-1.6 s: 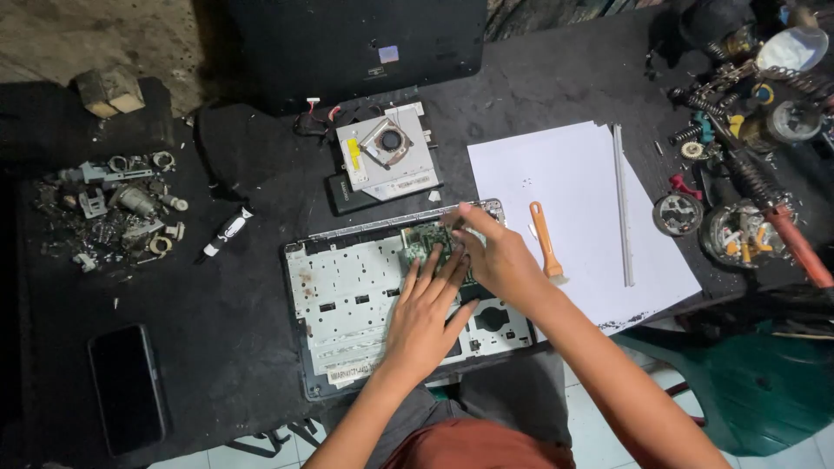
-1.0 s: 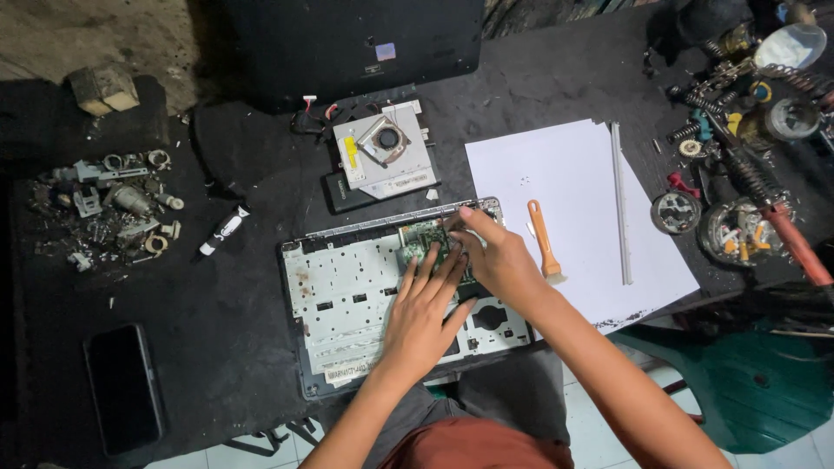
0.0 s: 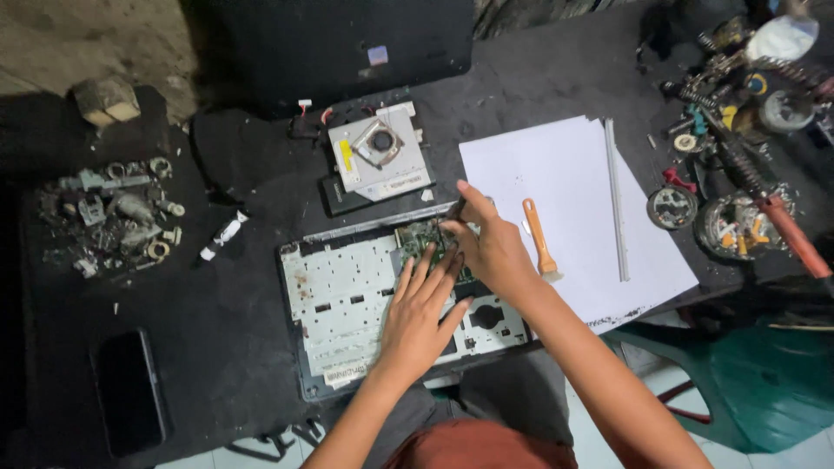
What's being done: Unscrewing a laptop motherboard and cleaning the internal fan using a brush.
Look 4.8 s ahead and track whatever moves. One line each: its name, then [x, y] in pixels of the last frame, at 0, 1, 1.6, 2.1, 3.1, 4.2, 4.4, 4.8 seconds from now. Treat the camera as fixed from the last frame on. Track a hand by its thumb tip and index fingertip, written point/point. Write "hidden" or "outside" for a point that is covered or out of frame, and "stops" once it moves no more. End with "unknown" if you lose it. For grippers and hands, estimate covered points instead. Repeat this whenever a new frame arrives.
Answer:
black precision screwdriver: [456, 212] [574, 246] [566, 221] [549, 253] stops
orange-handled brush: [540, 241] [540, 241] [533, 232] [496, 252] [415, 297] [513, 244] [513, 317] [474, 314]
left hand: [471, 299]/[462, 257] [465, 307]/[454, 252] [372, 326]/[352, 285] stops
right hand: [447, 227]/[463, 182] [559, 258]/[569, 228] [525, 249]/[551, 249] [451, 241]/[449, 230] [426, 298]/[413, 304] [510, 249]/[519, 255] [506, 324]/[512, 323] [468, 319]/[469, 318]

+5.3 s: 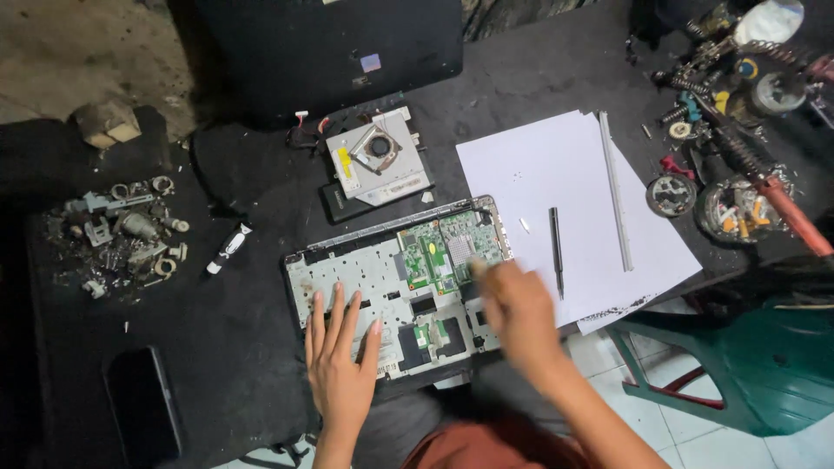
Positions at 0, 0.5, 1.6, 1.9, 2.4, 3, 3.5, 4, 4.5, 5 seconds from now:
orange-handled brush: [480, 268] [430, 259] [419, 269] [423, 248] [412, 239] [411, 256] [406, 242] [411, 242] [410, 255] [411, 238]
right hand: [473, 278]/[491, 307] [430, 264]/[436, 274] [447, 252]/[405, 237] [440, 256]/[426, 223] [456, 241]/[412, 237] [442, 241]/[401, 235] [422, 254]/[405, 234] [451, 241]/[421, 239] [442, 246]/[404, 235] [416, 257]/[409, 223]

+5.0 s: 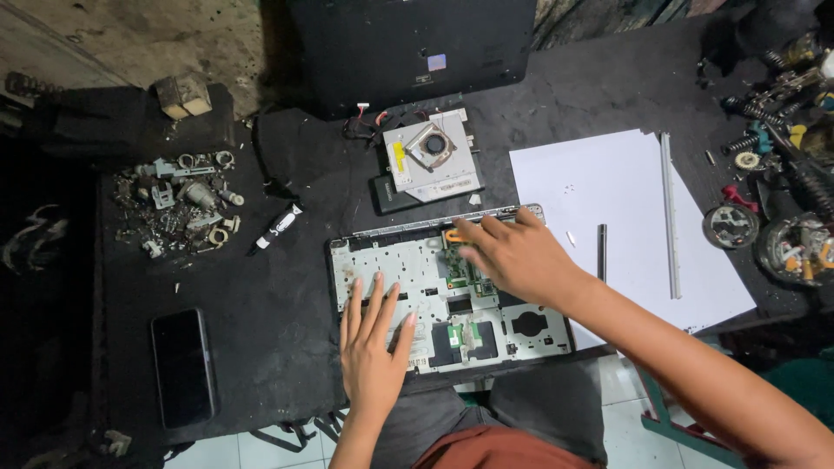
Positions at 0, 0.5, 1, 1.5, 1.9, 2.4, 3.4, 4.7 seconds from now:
orange-handled brush: [457, 236] [454, 241] [514, 262] [482, 276] [473, 294] [462, 316] [569, 281] [539, 265]
right hand: [461, 256]/[457, 221] [491, 245]/[457, 238] [519, 281]/[507, 266] [485, 279]/[492, 272] [466, 248]/[449, 252] [506, 316]/[479, 335] [576, 279]/[583, 284] [558, 274]/[555, 272]

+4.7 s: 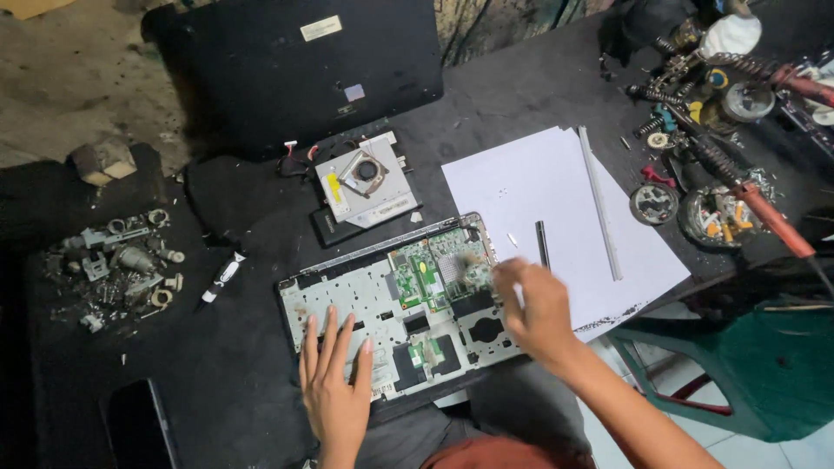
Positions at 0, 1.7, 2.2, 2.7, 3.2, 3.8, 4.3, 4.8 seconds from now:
orange-handled brush: [482, 274] [566, 255] stops

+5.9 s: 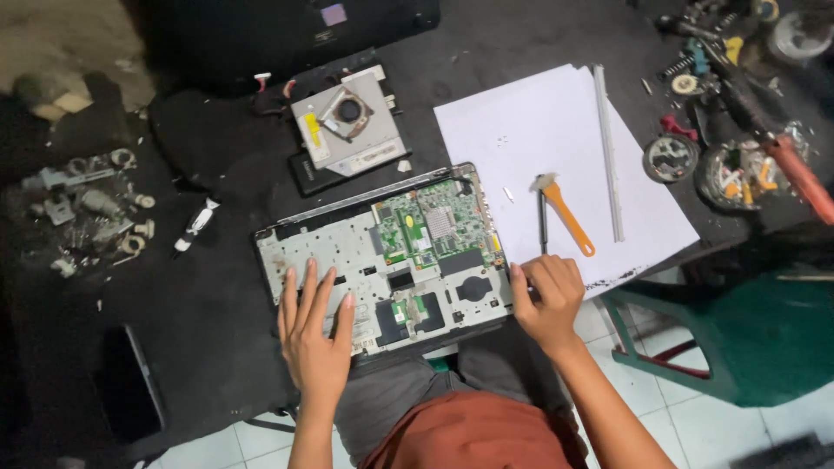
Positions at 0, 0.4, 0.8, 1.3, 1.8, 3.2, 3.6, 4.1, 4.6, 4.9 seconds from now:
orange-handled brush: [564, 214] [564, 214] [564, 214] [564, 214] [564, 214] [489, 275] [487, 274] [500, 255] [492, 272] [489, 265]
small laptop cooling fan: [345, 113] [345, 113] [345, 113] [357, 138] [472, 306] [437, 255] [438, 258] stops
left hand: [350, 301]/[335, 271] [344, 307]/[329, 274] [342, 307]/[327, 274] [340, 307]/[328, 274] [350, 314]/[342, 278] [457, 279]/[427, 233] [459, 283]/[423, 238] [457, 284]/[427, 235] [452, 282]/[427, 240] [456, 285]/[429, 245]
right hand: [519, 262]/[522, 285] [502, 267]/[517, 286] [384, 166]/[398, 149] [343, 144]/[357, 127] [487, 290]/[487, 274] [501, 268]/[504, 275] [507, 263]/[500, 274] [513, 261]/[505, 274] stops

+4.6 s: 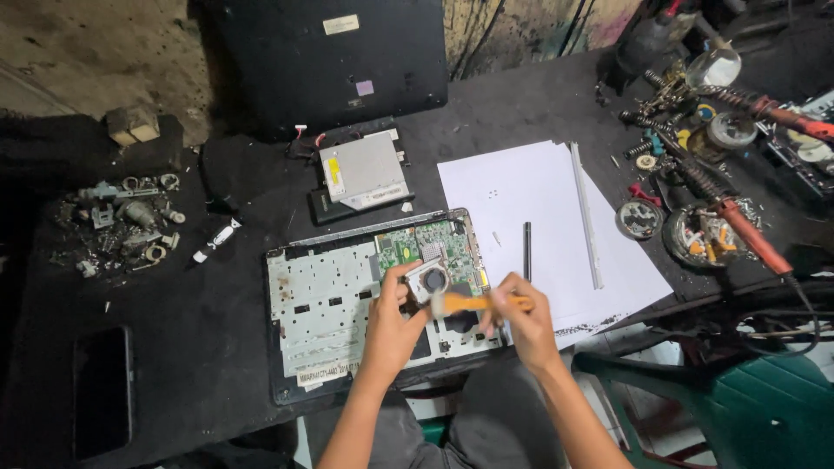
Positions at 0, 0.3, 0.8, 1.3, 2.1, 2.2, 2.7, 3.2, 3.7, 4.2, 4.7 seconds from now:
orange-handled brush: [480, 304] [477, 297] [486, 289] [472, 312] [475, 315] [477, 301] [501, 264] [495, 264] [464, 282] stops
left hand: [441, 302]/[421, 263] [444, 305]/[422, 267] [442, 305]/[423, 269] [437, 304]/[423, 268] [448, 306]/[427, 268] [441, 303]/[421, 268] [430, 290]/[419, 283] [415, 289]/[419, 274] [420, 289]/[423, 274] stops
right hand: [494, 287]/[490, 302] [497, 285]/[496, 301] [493, 290]/[486, 308] [490, 293]/[484, 311] [489, 302]/[485, 313] [498, 290]/[483, 289] [511, 281]/[500, 266] [488, 286]/[484, 271] [465, 287]/[458, 285] [459, 293]/[460, 295] [454, 288]/[453, 299]

